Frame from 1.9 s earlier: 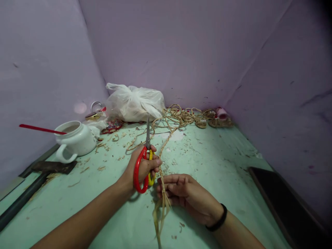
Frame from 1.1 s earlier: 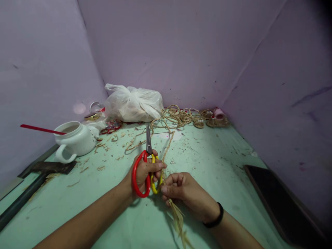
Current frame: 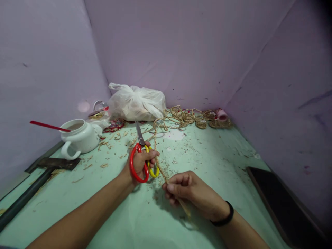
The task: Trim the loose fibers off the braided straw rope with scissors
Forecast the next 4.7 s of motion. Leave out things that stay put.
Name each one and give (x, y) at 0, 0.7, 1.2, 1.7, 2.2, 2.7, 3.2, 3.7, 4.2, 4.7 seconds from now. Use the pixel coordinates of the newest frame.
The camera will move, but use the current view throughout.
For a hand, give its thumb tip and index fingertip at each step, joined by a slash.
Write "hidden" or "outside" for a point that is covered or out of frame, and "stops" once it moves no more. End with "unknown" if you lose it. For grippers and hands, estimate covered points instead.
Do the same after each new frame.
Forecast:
red and yellow handled scissors: (143, 149) (164, 165) (164, 161) (156, 155) (157, 154) (159, 157) (161, 157) (152, 154) (157, 163) (167, 178)
braided straw rope: (160, 169) (184, 154) (183, 147) (186, 150) (197, 147) (190, 149) (187, 148) (182, 154) (170, 165) (179, 168)
left hand: (158, 152)/(151, 145) (158, 165)/(166, 157) (155, 164)/(163, 157) (154, 159)/(160, 160) (150, 156)/(158, 148) (151, 157)/(160, 151) (155, 158)/(162, 153) (159, 156)/(158, 154) (173, 174)/(166, 163) (183, 198)/(176, 182)
right hand: (165, 188)/(163, 191) (182, 168)/(180, 158) (184, 162)/(181, 163) (186, 162)/(184, 155) (199, 155)/(194, 149) (194, 157)/(190, 152) (193, 158)/(189, 155) (186, 164)/(184, 161) (172, 171)/(168, 166) (179, 166)/(178, 161)

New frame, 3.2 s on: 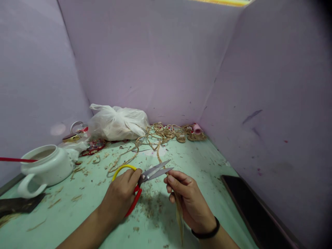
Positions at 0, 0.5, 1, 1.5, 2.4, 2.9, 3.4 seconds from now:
red and yellow handled scissors: (142, 179) (131, 177) (137, 187) (147, 202) (145, 188) (144, 187) (128, 180)
braided straw rope: (163, 167) (159, 173) (150, 187) (158, 189) (164, 189) (163, 187) (155, 185)
left hand: (135, 181)/(143, 174) (139, 178)/(138, 176) (152, 197)/(145, 185) (163, 223)/(156, 205) (140, 192)/(147, 180) (136, 192)/(144, 183) (143, 181)/(138, 176)
right hand: (168, 177)/(166, 174) (162, 184)/(162, 181) (150, 194)/(148, 188) (157, 187)/(157, 181) (162, 183)/(161, 175) (161, 183)/(159, 178) (154, 191)/(154, 187)

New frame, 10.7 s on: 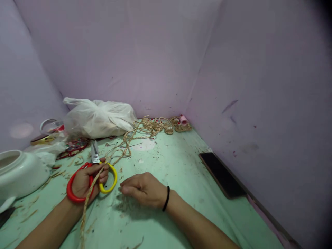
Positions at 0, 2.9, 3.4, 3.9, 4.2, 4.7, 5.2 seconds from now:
red and yellow handled scissors: (95, 166) (89, 163) (87, 164) (91, 166) (101, 173) (99, 168) (84, 160)
braided straw rope: (98, 176) (98, 170) (97, 171) (102, 173) (117, 168) (118, 163) (123, 166)
left hand: (105, 167)/(105, 160) (103, 165)/(98, 160) (103, 163)/(98, 159) (106, 164)/(102, 161) (114, 171)/(111, 167) (114, 169)/(111, 169) (91, 161)/(90, 158)
right hand: (128, 188)/(124, 190) (122, 170)/(119, 172) (122, 169)/(118, 173) (120, 165)/(117, 171) (119, 159)/(116, 161) (113, 168)/(115, 158) unknown

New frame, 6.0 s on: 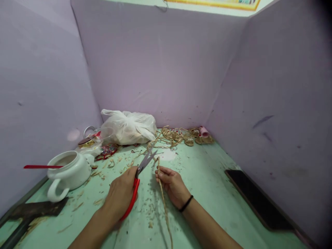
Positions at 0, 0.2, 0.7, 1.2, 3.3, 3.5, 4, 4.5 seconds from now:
red and yellow handled scissors: (137, 174) (143, 180) (142, 181) (142, 178) (146, 187) (134, 176) (128, 172) (134, 179)
braided straw rope: (159, 178) (163, 180) (165, 184) (165, 182) (164, 171) (161, 174) (153, 185) (146, 191)
left hand: (131, 182)/(139, 173) (137, 183)/(144, 178) (136, 183)/(142, 177) (134, 182)/(141, 177) (154, 187)/(149, 190) (145, 177)/(141, 179) (142, 175)/(136, 167) (148, 186)/(141, 177)
right hand: (156, 175)/(157, 169) (162, 176)/(163, 172) (162, 177)/(161, 169) (163, 175)/(162, 170) (160, 172)/(159, 165) (157, 177)/(156, 166) (151, 192)/(146, 174) (144, 214)/(140, 212)

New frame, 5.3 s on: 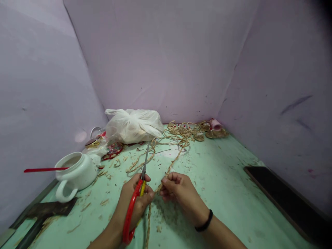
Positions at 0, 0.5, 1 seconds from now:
red and yellow handled scissors: (142, 181) (146, 182) (150, 183)
braided straw rope: (158, 188) (160, 183) (166, 187)
right hand: (159, 179)/(165, 184) (164, 171)/(166, 178) (167, 171)/(171, 175)

